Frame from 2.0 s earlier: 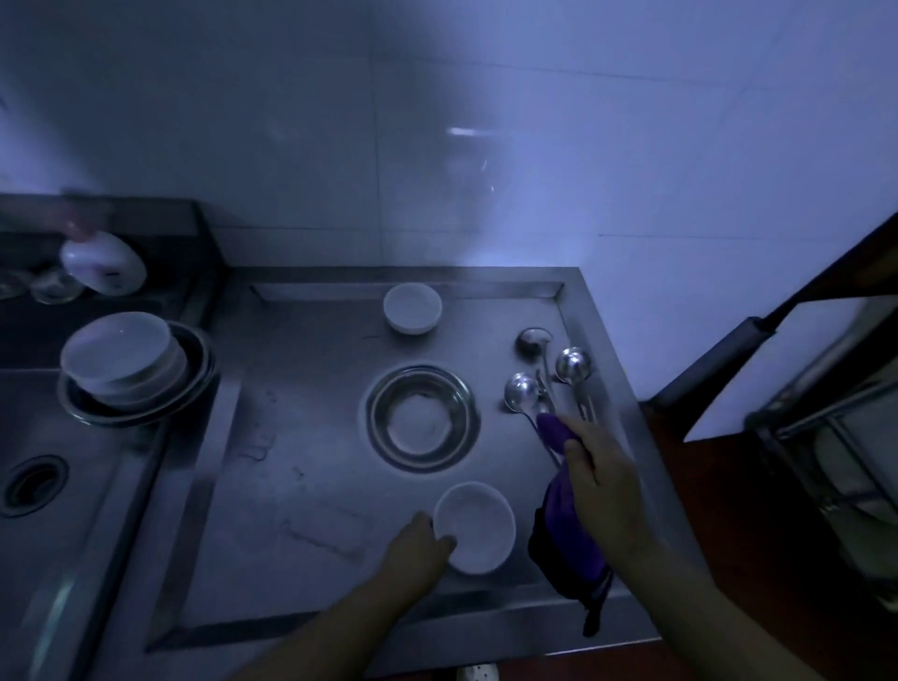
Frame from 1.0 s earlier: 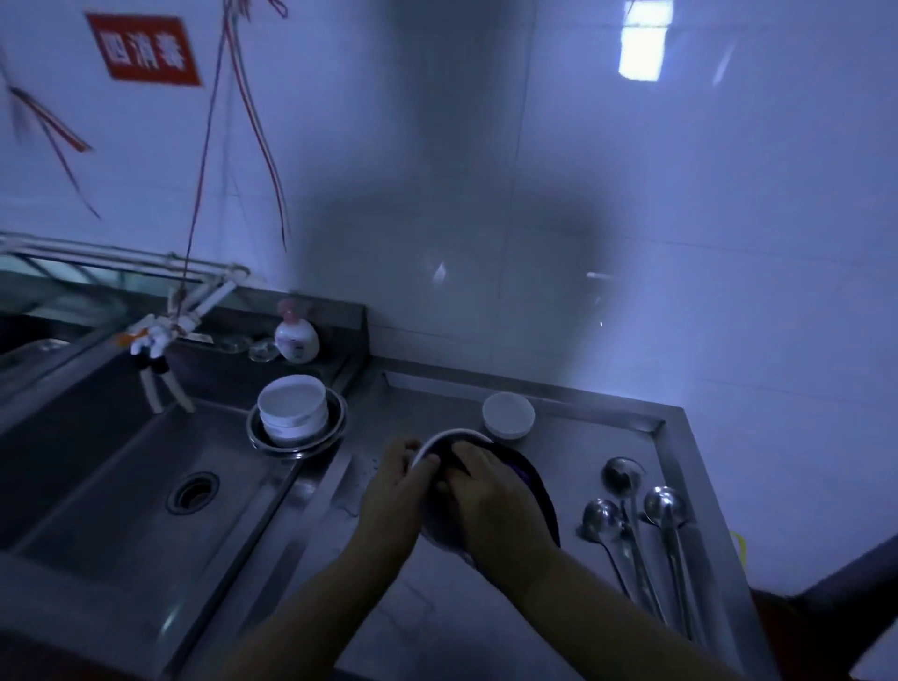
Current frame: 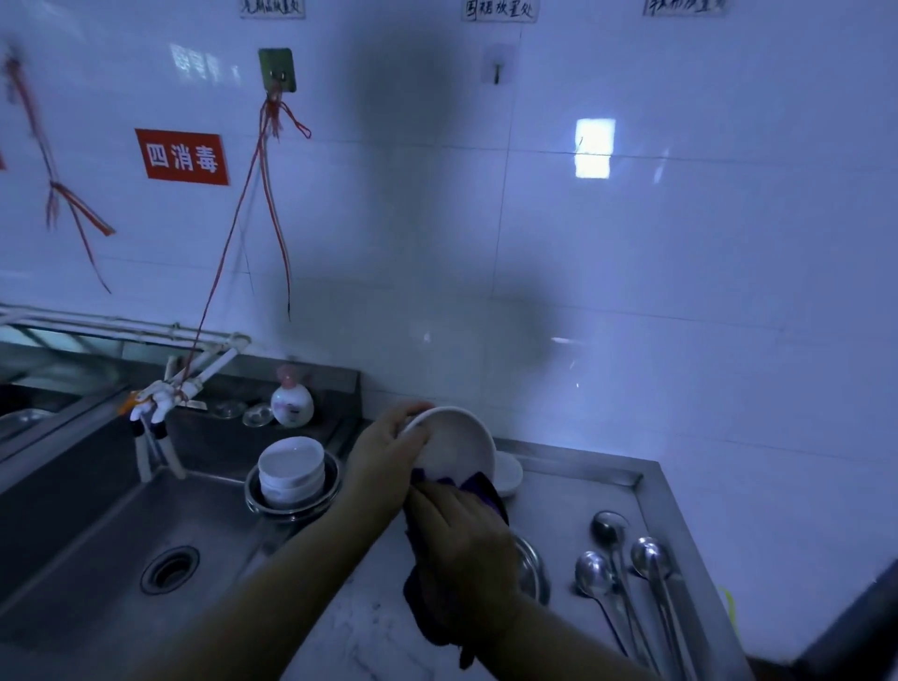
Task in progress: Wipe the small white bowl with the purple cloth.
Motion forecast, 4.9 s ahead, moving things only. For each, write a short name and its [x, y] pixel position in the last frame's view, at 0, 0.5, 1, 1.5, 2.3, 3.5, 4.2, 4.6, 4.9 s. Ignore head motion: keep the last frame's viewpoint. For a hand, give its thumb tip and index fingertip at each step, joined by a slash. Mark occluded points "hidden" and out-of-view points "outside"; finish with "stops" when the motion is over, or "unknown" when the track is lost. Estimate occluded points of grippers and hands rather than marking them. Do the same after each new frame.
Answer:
small white bowl: [449, 449] [473, 418] [452, 480] [457, 456] [451, 459] [433, 501] [446, 462] [450, 475] [460, 445]
purple cloth: [446, 555] [516, 462] [501, 472] [486, 476] [491, 468] [490, 477] [482, 502] [475, 429] [482, 512]
left hand: [429, 424]/[442, 407] [452, 430]/[451, 401] [445, 451]/[469, 431] [437, 435]/[457, 416] [433, 438]/[453, 415] [438, 456]/[433, 410] [435, 477]/[458, 463] [447, 471]/[473, 451] [440, 460]/[463, 435]
right hand: [402, 515]/[395, 491] [442, 469]/[441, 457] [466, 505]/[460, 504] [442, 503]/[436, 494] [451, 493]/[444, 486] [468, 536]/[451, 526] [453, 432]/[468, 387] [458, 448]/[450, 422] [504, 395]/[480, 377]

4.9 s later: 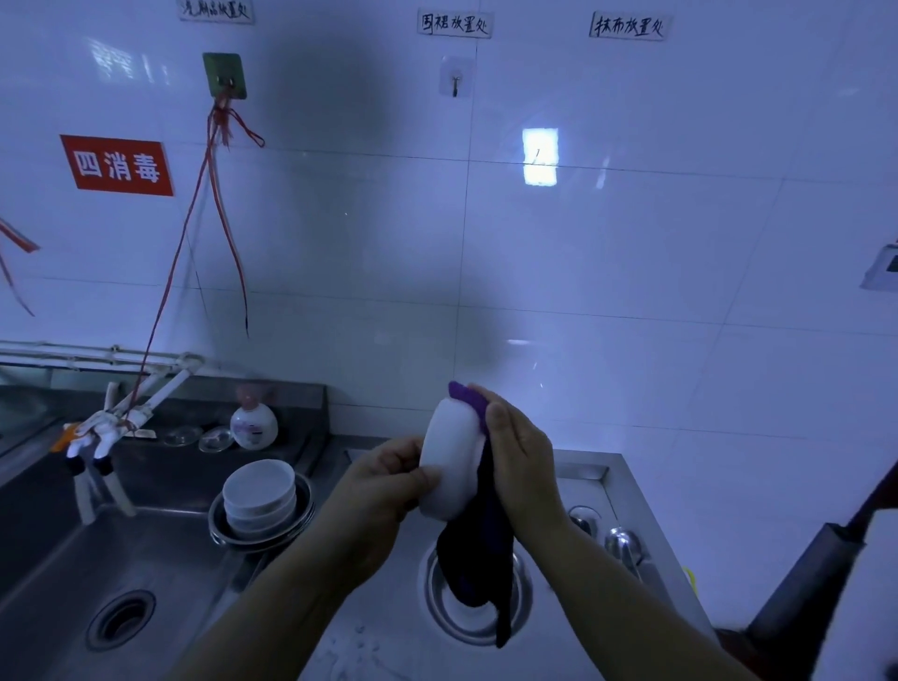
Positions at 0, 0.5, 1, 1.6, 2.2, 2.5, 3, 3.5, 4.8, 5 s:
small white bowl: [453, 458] [434, 427] [435, 437] [431, 427] [449, 424] [454, 428] [434, 473] [372, 478] [256, 475] [256, 477]
purple cloth: [478, 522] [474, 491] [498, 485] [465, 454] [479, 473] [481, 507] [471, 488] [397, 539] [398, 585] [411, 583]
left hand: [435, 475]/[455, 447] [409, 437]/[431, 414] [406, 440]/[429, 418] [411, 430]/[426, 421] [415, 424]/[442, 418] [415, 431]/[444, 418] [414, 464]/[439, 455] [330, 472]/[350, 464] [223, 516]/[233, 502] [273, 483]/[279, 473]
right hand: [491, 404]/[466, 388] [462, 431]/[464, 402] [486, 429]/[480, 407] [435, 484]/[425, 451] [481, 445]/[484, 420] [522, 425]/[509, 395] [456, 426]/[442, 410] [409, 436]/[392, 431] [417, 520]/[402, 513] [433, 516]/[418, 509]

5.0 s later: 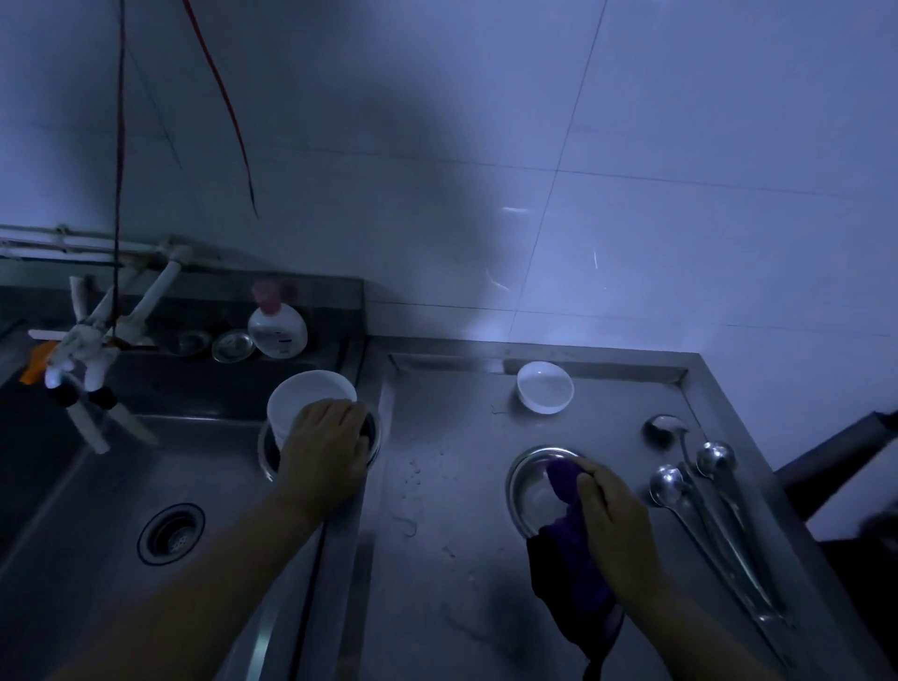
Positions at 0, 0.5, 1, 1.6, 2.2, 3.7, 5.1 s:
small white bowl: [544, 388] [544, 388] [541, 388] [579, 418] [566, 449] [781, 442] [757, 411]
purple cloth: [571, 564] [662, 509] [689, 474] [667, 509] [635, 618] [875, 649] [875, 662]
left hand: [358, 435]/[359, 418] [539, 414]/[531, 418] [554, 391]/[541, 404] [556, 430]/[573, 408] [599, 498]/[554, 397] outside [858, 504]/[819, 418]
right hand: [583, 477]/[562, 469] [666, 447]/[654, 431] [689, 451]/[683, 432] [646, 427]/[636, 401] [620, 469]/[634, 446] [800, 611]/[791, 570] [805, 573]/[802, 536]

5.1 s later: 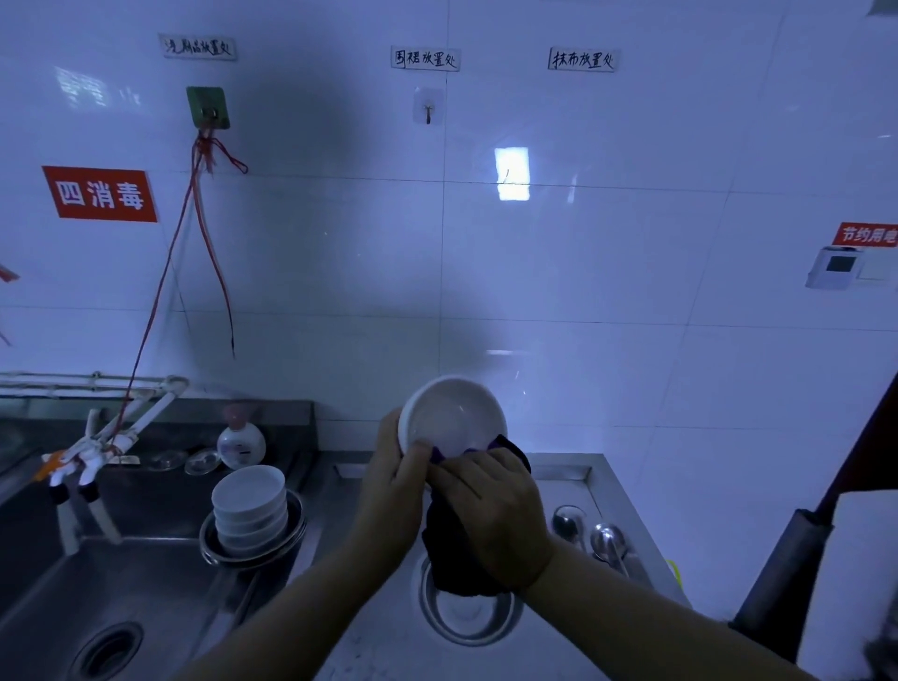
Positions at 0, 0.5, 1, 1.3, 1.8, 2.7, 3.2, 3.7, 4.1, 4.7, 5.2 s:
small white bowl: [452, 425] [443, 452] [432, 458] [435, 485] [435, 483] [433, 486] [437, 489] [455, 483] [475, 453] [452, 437] [450, 436]
purple cloth: [460, 531] [486, 478] [472, 469] [505, 522] [496, 515] [483, 566] [510, 567] [481, 434] [505, 515] [489, 522] [497, 510]
left hand: [427, 438]/[426, 407] [432, 429]/[441, 421] [409, 441]/[429, 408] [421, 456]/[443, 432] [417, 457]/[443, 433] [420, 457]/[430, 454] [423, 504]/[430, 494] [448, 464]/[470, 451] [452, 465]/[474, 444] [421, 435]/[443, 419] [422, 435]/[445, 421]
right hand: [422, 483]/[422, 465] [445, 489]/[442, 484] [448, 508]/[428, 494] [448, 490]/[437, 473] [460, 536]/[439, 521] [448, 556]/[441, 538] [468, 508]/[452, 491] [457, 462]/[451, 421] [518, 402]/[491, 386] [473, 450]/[476, 423] [485, 420]/[485, 406]

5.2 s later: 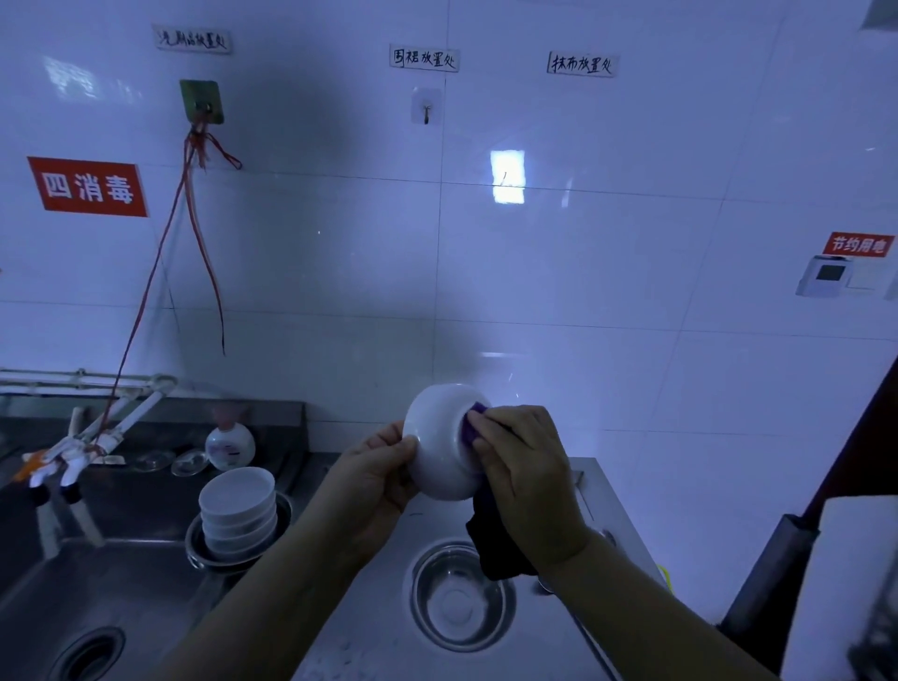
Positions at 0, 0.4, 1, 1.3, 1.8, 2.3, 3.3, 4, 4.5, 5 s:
small white bowl: [446, 441] [450, 438] [447, 433] [445, 426] [441, 418] [454, 416] [430, 473] [452, 450] [463, 435] [460, 497]
purple cloth: [494, 517] [489, 483] [469, 496] [487, 511] [460, 476] [484, 463] [485, 533] [469, 534] [492, 517] [507, 482]
left hand: [417, 439]/[442, 426] [426, 445]/[444, 426] [420, 432]/[444, 418] [409, 417]/[431, 401] [436, 432]/[451, 418] [428, 426]/[450, 415] [414, 428]/[429, 449] [429, 448]/[435, 440] [450, 461]/[434, 425] [441, 477]/[463, 454]
right hand: [482, 426]/[482, 410] [500, 390]/[497, 374] [456, 438]/[452, 410] [508, 407]/[498, 394] [464, 414]/[465, 390] [490, 441]/[493, 407] [435, 460]/[440, 430] [417, 519]/[431, 501] [442, 491]/[449, 488] [468, 538]/[466, 533]

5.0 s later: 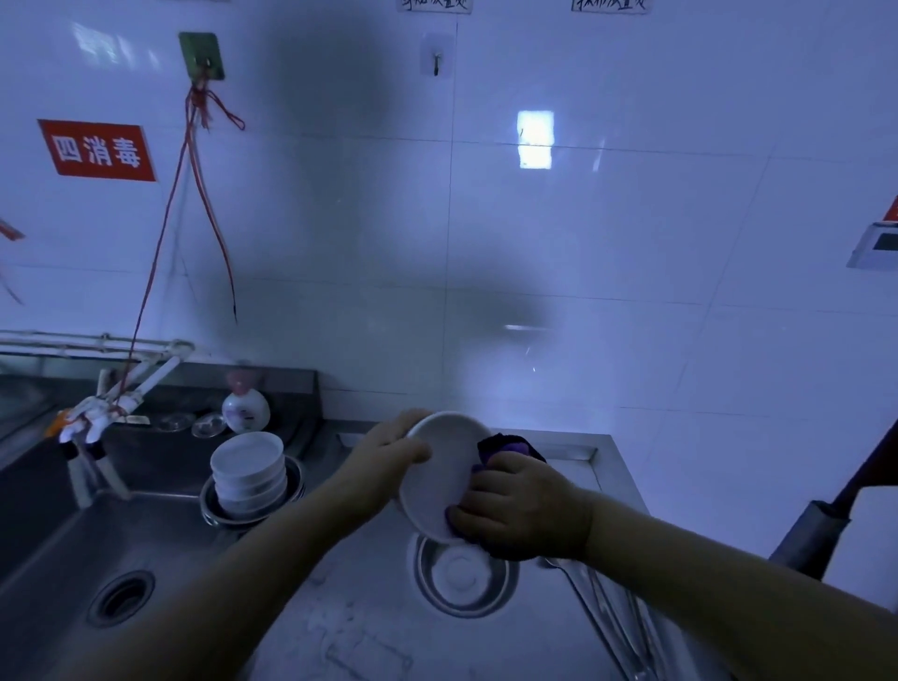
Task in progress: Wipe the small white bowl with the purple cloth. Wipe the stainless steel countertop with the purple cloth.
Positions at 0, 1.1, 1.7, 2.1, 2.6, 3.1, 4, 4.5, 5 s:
small white bowl: [448, 475] [215, 448] [237, 442] stops
purple cloth: [501, 461] [395, 551] [353, 534] [336, 535] [325, 541] [292, 536] [331, 625] outside [298, 674]
left hand: [427, 454]/[453, 430] [174, 447]/[164, 457] [206, 432]/[202, 438] [208, 430]/[206, 439] [203, 427]/[187, 419] [306, 478]/[311, 469] [283, 578]/[285, 584] [237, 664]/[231, 632] outside
right hand: [456, 515]/[455, 510] [403, 499]/[383, 483] [375, 494]/[363, 472] [364, 495]/[349, 472] [349, 497]/[340, 474] [300, 502]/[317, 443] [372, 600]/[363, 596] outside/[313, 645] outside/[261, 669]

